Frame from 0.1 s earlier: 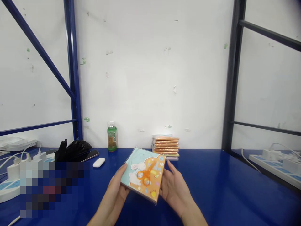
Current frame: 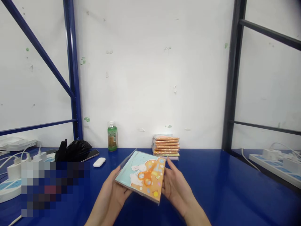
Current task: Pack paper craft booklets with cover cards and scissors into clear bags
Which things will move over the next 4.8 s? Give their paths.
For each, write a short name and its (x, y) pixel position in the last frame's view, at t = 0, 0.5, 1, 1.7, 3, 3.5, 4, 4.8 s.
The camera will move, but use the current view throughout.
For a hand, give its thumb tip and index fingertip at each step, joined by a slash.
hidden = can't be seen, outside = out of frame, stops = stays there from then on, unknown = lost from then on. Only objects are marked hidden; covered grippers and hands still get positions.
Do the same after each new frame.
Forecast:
light blue craft paper stack: (140, 175) (149, 178) (142, 184) (125, 187) (124, 176) (117, 176) (117, 175) (120, 175)
orange rabbit cover card: (147, 178) (160, 180) (154, 185) (135, 189) (144, 174) (151, 168) stops
orange scissors: (147, 175) (157, 178) (151, 184) (137, 189) (151, 202) stops
clear plastic bag: (142, 176) (151, 178) (145, 185) (175, 178) (191, 183) (191, 183) (186, 182) (196, 180)
left hand: (124, 166)/(130, 163) (133, 182)/(133, 184) (131, 181)/(137, 179) (120, 177)/(119, 184) (119, 173)/(121, 176) (112, 172)/(110, 173) (123, 196)/(126, 186) (104, 190)/(112, 182)
right hand: (162, 160)/(151, 165) (161, 162)/(154, 164) (156, 166)/(150, 173) (182, 161)/(179, 161) (150, 168)/(152, 180) (165, 163)/(165, 163) (174, 166)/(175, 174) (183, 175)/(183, 174)

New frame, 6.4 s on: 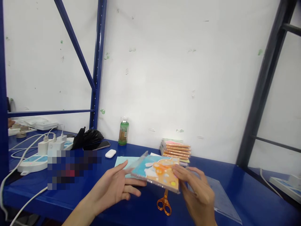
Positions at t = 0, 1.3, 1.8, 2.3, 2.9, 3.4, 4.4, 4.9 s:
teal craft paper stack: (153, 171) (154, 181) (142, 181) (139, 175) (144, 179) (137, 185) (130, 211) (131, 213)
orange rabbit cover card: (163, 173) (165, 183) (152, 183) (150, 178) (158, 181) (175, 181) (189, 182) (187, 187)
orange scissors: (162, 168) (164, 179) (150, 181) (149, 175) (155, 180) (175, 181) (159, 186) (159, 186)
clear plastic bag: (156, 171) (160, 183) (172, 185) (188, 182) (210, 178) stops
left hand: (132, 162)/(139, 169) (140, 170)/(139, 176) (138, 174)/(134, 177) (137, 174)/(132, 173) (139, 176)/(136, 168) (131, 174)/(126, 165) outside/(122, 205) (114, 222)/(123, 203)
right hand: (179, 176)/(174, 174) (173, 166)/(165, 165) (171, 168)/(168, 166) unknown

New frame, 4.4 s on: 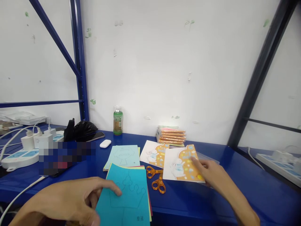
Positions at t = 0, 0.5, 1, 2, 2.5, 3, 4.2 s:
light blue craft paper stack: (124, 156) (124, 156) (125, 156) (130, 151) stops
teal craft paper stack: (125, 196) (127, 197) (126, 199) (124, 190) (122, 183) stops
left hand: outside/(116, 193) (106, 210)/(117, 190) (113, 167)/(115, 159) (110, 155)/(112, 152) (100, 216)/(112, 177) (106, 160)/(105, 168) (109, 155)/(107, 161)
right hand: (192, 157)/(192, 169) (187, 161)/(188, 167) outside/(143, 193) (146, 215)/(141, 186) (133, 215)/(135, 182) (189, 151)/(190, 164) (198, 151)/(201, 165)

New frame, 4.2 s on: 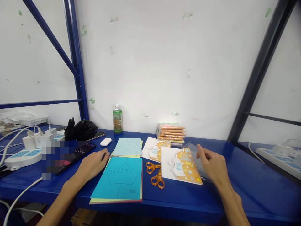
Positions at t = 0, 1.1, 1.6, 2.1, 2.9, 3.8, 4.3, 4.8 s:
teal craft paper stack: (120, 179) (123, 178) (124, 181) (126, 184) (130, 151) (130, 161) (130, 164) (133, 163)
left hand: (109, 153)/(108, 158) (98, 206)/(128, 176) unknown
right hand: (197, 146)/(200, 160) (196, 148)/(198, 160) (169, 153)/(174, 177) (143, 180)/(147, 196) (150, 158)/(147, 163) (144, 166)/(145, 163) (146, 166)/(146, 159) (191, 158)/(197, 169)

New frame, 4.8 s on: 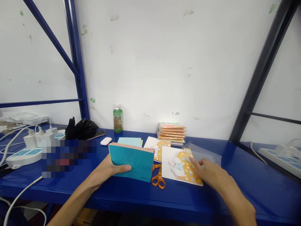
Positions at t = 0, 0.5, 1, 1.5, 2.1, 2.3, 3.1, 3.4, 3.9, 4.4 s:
orange rabbit cover card: (182, 165) (181, 157) (153, 167) (137, 172) (143, 170) (146, 168) stops
left hand: (132, 164)/(128, 146) (133, 157)/(131, 147) (134, 159)/(132, 149) (130, 162)/(131, 153) (137, 163)/(135, 149) (141, 165)/(138, 152) (143, 166)/(140, 152) stops
right hand: (191, 158)/(198, 169) (190, 149)/(193, 156) (163, 156)/(163, 161) (144, 169)/(143, 173) (151, 168)/(149, 169) (154, 164)/(158, 139) (152, 164)/(149, 147) (153, 163)/(150, 147) (151, 162)/(150, 146) (152, 158)/(150, 147)

